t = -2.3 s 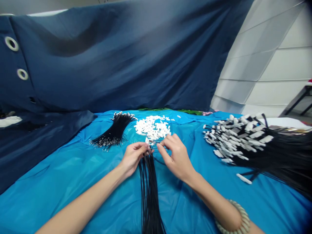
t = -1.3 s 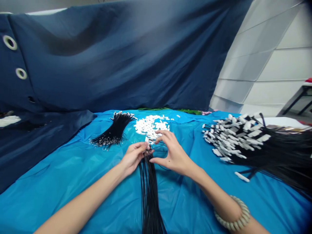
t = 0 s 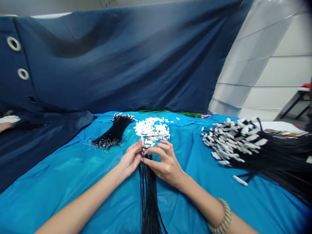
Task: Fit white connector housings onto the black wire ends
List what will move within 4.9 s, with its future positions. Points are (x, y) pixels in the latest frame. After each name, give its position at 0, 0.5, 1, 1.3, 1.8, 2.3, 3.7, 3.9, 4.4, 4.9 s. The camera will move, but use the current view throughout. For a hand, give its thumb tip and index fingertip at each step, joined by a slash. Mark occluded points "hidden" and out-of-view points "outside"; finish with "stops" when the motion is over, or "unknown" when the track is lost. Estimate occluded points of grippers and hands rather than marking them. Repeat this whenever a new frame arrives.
white connector housing: (142, 140) (143, 140) (145, 141) (145, 142) (146, 143) (146, 142) (151, 147) (151, 148) (146, 141) (144, 140)
left hand: (143, 140)/(144, 143) (143, 140)/(145, 142) (145, 142)/(147, 145) (146, 143)/(148, 146) (147, 144)/(148, 147) (147, 144)/(148, 148) (152, 149)/(153, 152) (152, 150)/(153, 153) (147, 144)/(148, 145) (145, 142)/(146, 144)
right hand: (149, 161)/(143, 161) (166, 140)/(162, 138) (164, 143)/(161, 142) (160, 146)/(158, 149) (160, 146)/(159, 149) (160, 147)/(158, 150) (158, 150)/(158, 155) (159, 151)/(159, 157) (154, 160)/(145, 159) (174, 134)/(169, 132)

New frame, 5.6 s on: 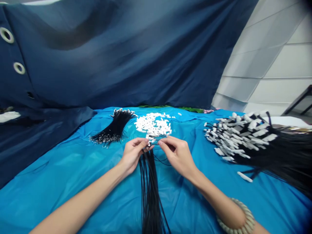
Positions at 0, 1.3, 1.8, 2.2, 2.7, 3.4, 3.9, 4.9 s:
white connector housing: (147, 137) (149, 140) (149, 140) (152, 143) (152, 141) (142, 136) stops
left hand: (148, 140)/(149, 142) (150, 143)/(150, 144) (150, 143)/(150, 144) (153, 146)/(154, 148) (152, 144)/(154, 145) (143, 136)/(147, 138) (139, 135)/(141, 138) (140, 135)/(143, 137)
right hand: (160, 142)/(156, 146) (162, 142)/(159, 148) (161, 144)/(157, 150) (159, 147)/(159, 153) (159, 145)/(156, 148) (160, 146)/(158, 149) (155, 156)/(162, 155) (160, 146)/(155, 143)

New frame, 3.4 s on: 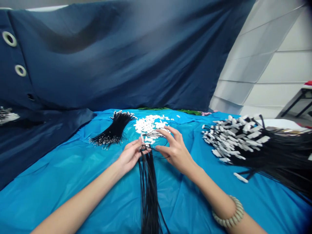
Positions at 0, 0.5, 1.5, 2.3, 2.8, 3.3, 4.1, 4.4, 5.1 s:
white connector housing: (142, 138) (139, 137) (141, 137) (144, 140) (145, 141) (143, 141) (136, 134) (136, 134) (147, 140)
left hand: (143, 138)/(146, 140) (139, 136)/(140, 139) (140, 136)/(143, 138) (144, 139)/(147, 143) (144, 139)/(146, 144) (144, 139)/(145, 144) (136, 134)/(138, 136) (136, 135)/(138, 137) (148, 142)/(150, 146)
right hand: (159, 148)/(157, 151) (154, 157)/(161, 156) (159, 147)/(155, 145) (152, 164)/(146, 167) (149, 164)/(145, 166) (149, 162)/(145, 160) (171, 136)/(165, 135) (200, 124)/(187, 119) (159, 151)/(154, 149)

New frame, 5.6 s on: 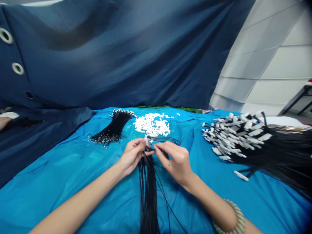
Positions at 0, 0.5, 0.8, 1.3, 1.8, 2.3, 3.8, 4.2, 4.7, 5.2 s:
white connector housing: (146, 139) (146, 139) (147, 140) (148, 141) (140, 135) (140, 135) (146, 138) (147, 139) (139, 134) (139, 135)
left hand: (147, 141)/(149, 144) (148, 141)/(149, 144) (149, 143)/(150, 145) (149, 143)/(151, 145) (140, 134)/(143, 137) (140, 135)/(142, 138) (147, 142)/(148, 143) (149, 143)/(149, 145) (140, 134)/(142, 137) (140, 134)/(142, 138)
right hand: (157, 149)/(153, 148) (157, 151)/(152, 150) (156, 151)/(152, 151) (156, 151)/(151, 149) (150, 160)/(144, 160) (196, 121)/(190, 118) (158, 148)/(154, 152) (157, 149)/(152, 151) (155, 152)/(150, 147) (161, 147)/(156, 148)

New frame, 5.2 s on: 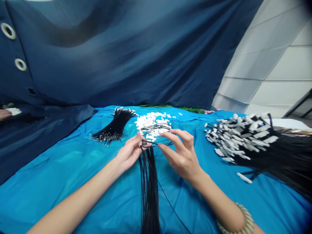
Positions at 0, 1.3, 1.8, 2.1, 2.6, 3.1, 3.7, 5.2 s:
left hand: (142, 133)/(144, 137) (141, 133)/(143, 137) (144, 136)/(147, 138) (146, 137)/(149, 139) (146, 137)/(149, 139) (147, 138)/(149, 140) (147, 138)/(149, 140) (141, 133)/(143, 136)
right hand: (164, 146)/(159, 147) (171, 141)/(165, 141) (164, 148)/(158, 145) (161, 148)/(157, 146) (162, 147)/(158, 146) (163, 145)/(160, 146) (162, 146)/(159, 147) (156, 157)/(148, 157)

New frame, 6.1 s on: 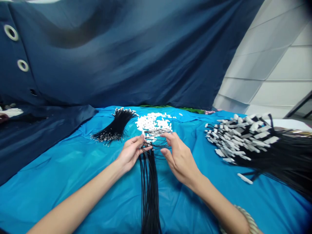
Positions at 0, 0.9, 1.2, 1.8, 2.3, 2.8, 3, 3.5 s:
white connector housing: (143, 135) (148, 137) (148, 137) (149, 139) (142, 134) stops
left hand: (145, 136)/(147, 138) (149, 139)/(151, 141) (149, 140)/(151, 141) (150, 142)/(152, 144) (144, 135)/(146, 137) stops
right hand: (160, 149)/(159, 136) (163, 146)/(159, 149) (163, 146)/(159, 149) (160, 150)/(156, 152) (154, 160)/(146, 156) (153, 161)/(147, 163) (153, 161)/(150, 163) (150, 163)/(149, 165)

